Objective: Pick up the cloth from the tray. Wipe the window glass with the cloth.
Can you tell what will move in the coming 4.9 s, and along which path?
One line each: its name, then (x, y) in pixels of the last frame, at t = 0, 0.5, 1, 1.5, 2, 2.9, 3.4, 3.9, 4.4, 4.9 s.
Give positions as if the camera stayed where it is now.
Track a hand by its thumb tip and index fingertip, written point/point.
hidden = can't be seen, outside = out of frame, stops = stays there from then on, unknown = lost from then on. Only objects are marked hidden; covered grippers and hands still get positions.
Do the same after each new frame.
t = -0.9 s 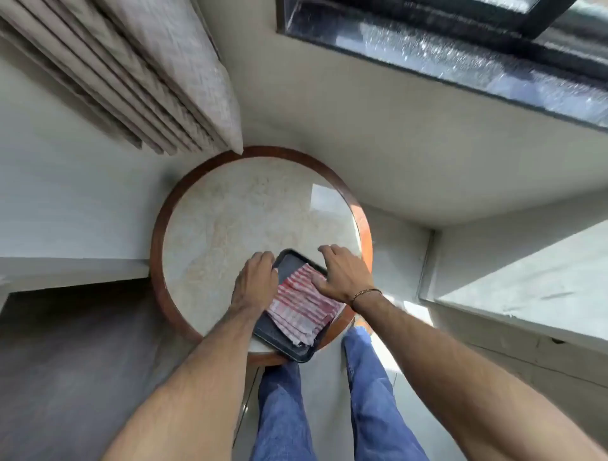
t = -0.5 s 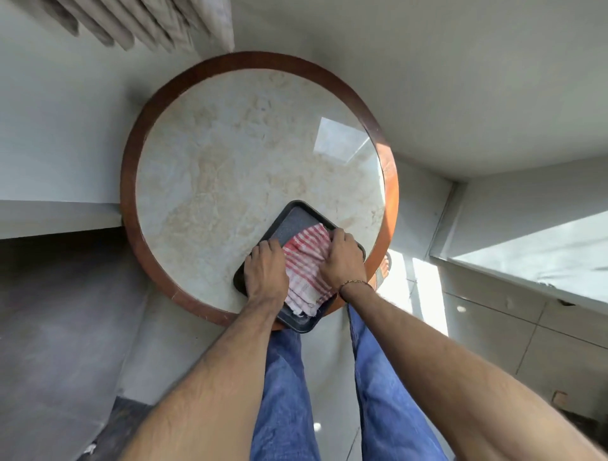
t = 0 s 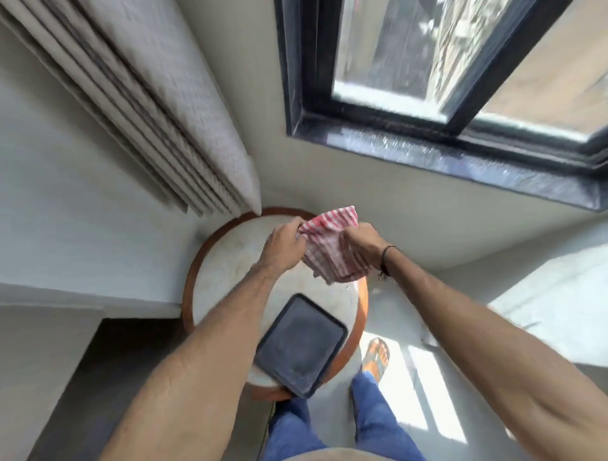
red and white striped cloth: (332, 245) outside hidden hidden hidden outside hidden hidden hidden outside
left hand: (302, 234)/(306, 230) outside unknown
right hand: (346, 238)/(346, 238) outside unknown

